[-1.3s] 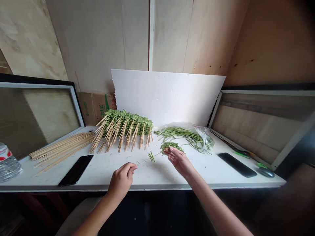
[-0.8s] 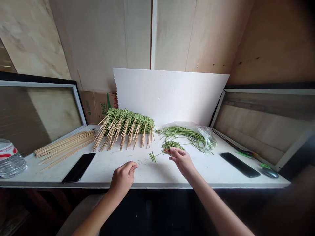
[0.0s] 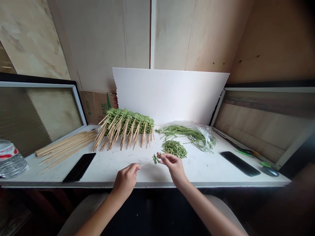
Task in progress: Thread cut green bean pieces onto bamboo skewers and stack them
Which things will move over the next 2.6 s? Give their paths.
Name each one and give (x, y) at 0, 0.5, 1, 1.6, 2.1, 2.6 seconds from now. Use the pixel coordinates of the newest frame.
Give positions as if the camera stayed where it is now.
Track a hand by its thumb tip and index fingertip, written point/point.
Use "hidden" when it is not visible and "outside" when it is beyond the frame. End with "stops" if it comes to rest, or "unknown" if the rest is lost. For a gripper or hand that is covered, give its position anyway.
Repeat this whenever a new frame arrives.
bamboo skewer with a few bean pieces: (154, 160) (154, 160) (154, 158) (145, 151) (145, 152) (142, 155)
short green bean piece: (158, 157) (157, 159) (156, 157) (148, 150) (148, 152) (145, 155)
left hand: (132, 168)/(139, 169) (134, 167)/(139, 170) (137, 166)/(139, 171) (131, 162)/(133, 166) (131, 163)/(132, 166) (125, 161)/(127, 166)
right hand: (162, 155)/(161, 156) (159, 159)/(158, 161) (158, 160)/(158, 156) (174, 158)/(176, 154) (173, 161)/(175, 158) (174, 148)/(174, 147)

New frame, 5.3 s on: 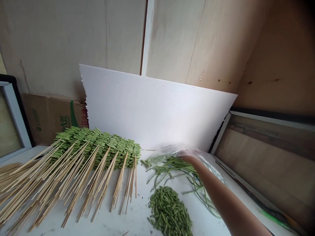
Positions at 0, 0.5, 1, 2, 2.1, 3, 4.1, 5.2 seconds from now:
long green bean: hidden (184, 166) (201, 178) (110, 229) outside hidden outside outside

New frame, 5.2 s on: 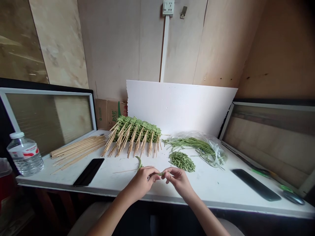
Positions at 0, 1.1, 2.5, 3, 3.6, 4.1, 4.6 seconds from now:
long green bean: (144, 169) (158, 158) (149, 163) (148, 163) (148, 169) (147, 169) (145, 165)
snapped green bean segment: hidden hidden (193, 165) (175, 176) (171, 177) hidden hidden
left hand: (160, 176)/(162, 180) (178, 157)/(181, 159) (167, 158)/(170, 157) (161, 163)/(161, 163) (160, 168)/(162, 168) (162, 171)/(162, 179) (153, 167)/(157, 174)
right hand: (164, 174)/(163, 176) (189, 152)/(187, 157) (192, 165)/(192, 167) (173, 171)/(174, 174) (164, 169)/(165, 167) (163, 171)/(163, 173) (165, 167)/(165, 170)

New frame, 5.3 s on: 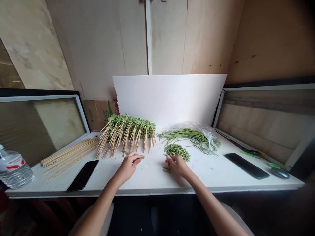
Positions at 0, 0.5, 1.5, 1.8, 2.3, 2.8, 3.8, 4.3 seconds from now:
long green bean: (132, 159) (139, 165) (138, 160) (126, 160) (135, 160) (137, 162) (133, 159) (133, 160)
left hand: (141, 158)/(144, 156) (152, 167)/(153, 165) (148, 170)/(151, 178) (141, 158)/(143, 164) (144, 160)/(149, 161) (151, 167)/(153, 157) (148, 168)/(152, 176) (152, 167)/(154, 174)
right hand: (166, 155)/(166, 164) (153, 164)/(153, 165) (159, 164)/(159, 167) (166, 158)/(168, 159) (166, 157)/(167, 166) (152, 166)/(151, 167) (155, 168)/(153, 169) (156, 166)/(155, 168)

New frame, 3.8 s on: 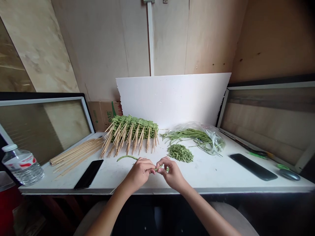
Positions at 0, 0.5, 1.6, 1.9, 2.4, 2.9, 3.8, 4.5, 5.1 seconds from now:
long green bean: (136, 159) (137, 160) (122, 163) (123, 164) (141, 167) (146, 165) (141, 166) (149, 168) (149, 168)
left hand: (152, 168)/(156, 176) (156, 167)/(157, 174) (144, 155)/(147, 160) (143, 157)/(148, 160) (149, 164)/(156, 158) (152, 165)/(157, 166) (154, 164)/(157, 164) (153, 168)/(155, 176) (156, 163)/(154, 175)
right hand: (158, 168)/(156, 169) (159, 166)/(158, 169) (169, 156)/(171, 159) (170, 156)/(171, 165) (155, 166)/(154, 163) (157, 165)/(155, 164) (157, 166)/(155, 163) (158, 165)/(157, 169) (161, 160)/(161, 162)

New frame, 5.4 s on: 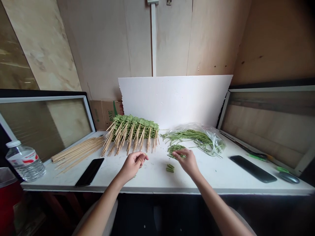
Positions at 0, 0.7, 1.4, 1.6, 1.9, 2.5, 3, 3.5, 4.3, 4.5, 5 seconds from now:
long green bean: (140, 159) (150, 163) (156, 168) (155, 170) (149, 168) (144, 158) (155, 165) (155, 165) (156, 169) (155, 165) (157, 170)
left hand: (146, 154)/(148, 161) (155, 164)/(155, 157) (156, 168)/(157, 176) (154, 171)/(156, 179) (152, 165)/(155, 171) (147, 158)/(146, 151) (156, 167)/(156, 164) (154, 167)/(157, 168) (153, 169)/(158, 175) (155, 166)/(159, 167) (155, 170)/(159, 177)
right hand: (173, 152)/(174, 154) (166, 158)/(164, 161) (160, 165)/(159, 169) (159, 168)/(159, 172) (162, 164)/(162, 166) (170, 157)/(170, 161) (159, 165)/(159, 163) (159, 165)/(156, 166) (159, 166)/(157, 170) (159, 166)/(155, 166) (159, 167)/(158, 171)

